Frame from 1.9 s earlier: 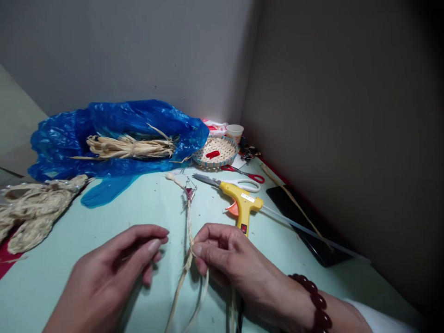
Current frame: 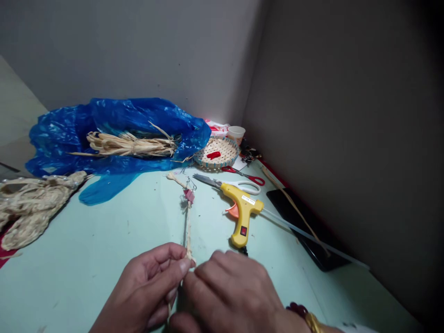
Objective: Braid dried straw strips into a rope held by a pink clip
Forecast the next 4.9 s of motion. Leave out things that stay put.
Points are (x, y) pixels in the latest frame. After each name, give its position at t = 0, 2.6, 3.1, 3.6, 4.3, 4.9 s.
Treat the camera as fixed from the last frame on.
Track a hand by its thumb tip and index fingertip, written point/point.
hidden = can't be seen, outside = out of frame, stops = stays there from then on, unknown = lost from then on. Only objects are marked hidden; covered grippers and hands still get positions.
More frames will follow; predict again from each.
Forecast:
braided straw rope: (189, 242) (185, 244) (188, 247) (189, 249) (188, 248) (185, 251)
left hand: (196, 253)/(190, 267) (189, 260)/(183, 255) (199, 263)/(191, 267) (196, 258)/(186, 278) (197, 258)/(183, 281) (197, 265)/(192, 280)
right hand: (187, 286)/(187, 283) (189, 256)/(176, 265) (198, 261)/(194, 289) (206, 274)/(200, 285) (197, 303)/(182, 296) (184, 266)/(184, 293)

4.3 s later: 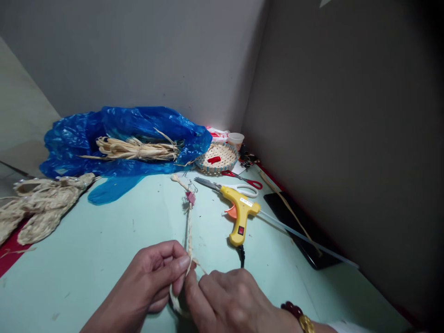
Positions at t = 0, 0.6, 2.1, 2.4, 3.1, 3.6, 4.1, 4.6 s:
right hand: (198, 292)/(185, 287) (187, 259)/(186, 284) (195, 264)/(215, 282) (192, 259)/(195, 288) (205, 274)/(203, 285) (200, 281)/(200, 295) (191, 296)/(193, 306) (191, 272)/(186, 255)

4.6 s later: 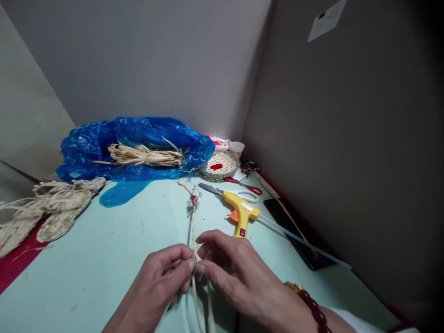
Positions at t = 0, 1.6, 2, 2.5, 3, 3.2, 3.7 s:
left hand: (205, 255)/(197, 274) (201, 255)/(199, 260) (203, 257)/(198, 269) (205, 265)/(193, 280) (207, 255)/(197, 280) (208, 259)/(197, 276) (205, 261)/(200, 274)
right hand: (200, 265)/(194, 252) (203, 259)/(194, 279) (208, 263)/(199, 284) (211, 277)/(211, 283) (198, 286)/(195, 301) (195, 293)/(206, 294) (196, 270)/(196, 282)

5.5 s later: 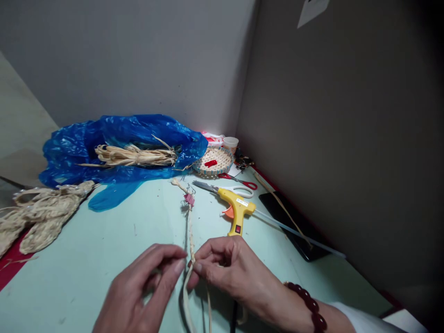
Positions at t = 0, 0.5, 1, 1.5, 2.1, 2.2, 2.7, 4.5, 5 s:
left hand: (193, 263)/(192, 264) (204, 263)/(196, 285) (205, 265)/(197, 270) (203, 264)/(198, 287) (205, 262)/(193, 282) (206, 263)/(192, 283) (205, 266)/(193, 288) unknown
right hand: (190, 268)/(191, 279) (195, 267)/(185, 275) (193, 260)/(182, 263) (197, 272)/(184, 273) (201, 279)/(196, 264) (202, 280)/(197, 268) (207, 276)/(214, 292) (201, 269)/(197, 284) (195, 269)/(187, 279)

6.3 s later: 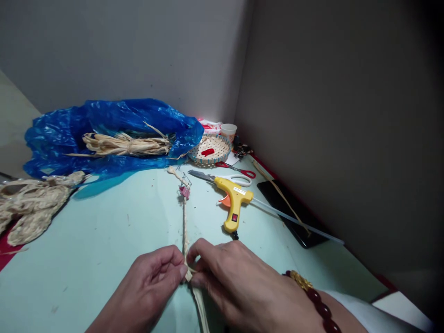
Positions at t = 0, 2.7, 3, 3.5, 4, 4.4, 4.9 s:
braided straw rope: (186, 240) hidden (144, 216) (148, 183) (116, 136) (174, 174) (178, 176)
pink binder clip: (185, 191) (179, 188) (177, 189) (180, 179) (182, 180) stops
right hand: (202, 277)/(200, 278) (179, 189)/(186, 184) (181, 195)/(182, 185) (184, 179)/(188, 176) (184, 182)/(188, 179) stops

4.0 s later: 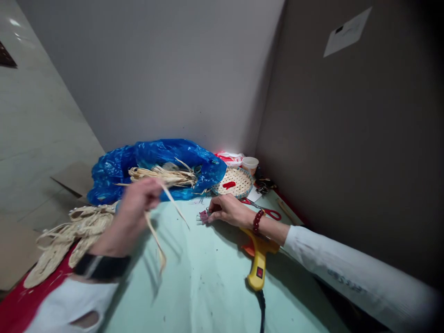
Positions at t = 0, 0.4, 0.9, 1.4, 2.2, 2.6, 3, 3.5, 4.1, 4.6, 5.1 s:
braided straw rope: (158, 183) (199, 212) (202, 214) (202, 213) (197, 236) (201, 243) (202, 245) (206, 244) stops
pink binder clip: (205, 216) (203, 217) (205, 219) (204, 220) (206, 231) stops
left hand: (162, 188)/(153, 193) (198, 220)/(190, 228) (200, 223)/(192, 229) (199, 227)/(192, 231) (201, 246)/(198, 251) (202, 249)/(201, 260) (203, 257)/(200, 275) (204, 250)/(202, 258) (212, 244)/(207, 249) (213, 246)/(204, 258) (211, 246)/(203, 259)
right hand: (208, 220)/(211, 216) (207, 221)/(210, 217) (209, 223)/(210, 217) (206, 223)/(207, 218) (203, 240)/(198, 255) (207, 244)/(206, 262) (207, 247)/(204, 264) (207, 247)/(205, 264) (213, 251)/(209, 268) (221, 254)/(218, 257) (210, 290)/(203, 292)

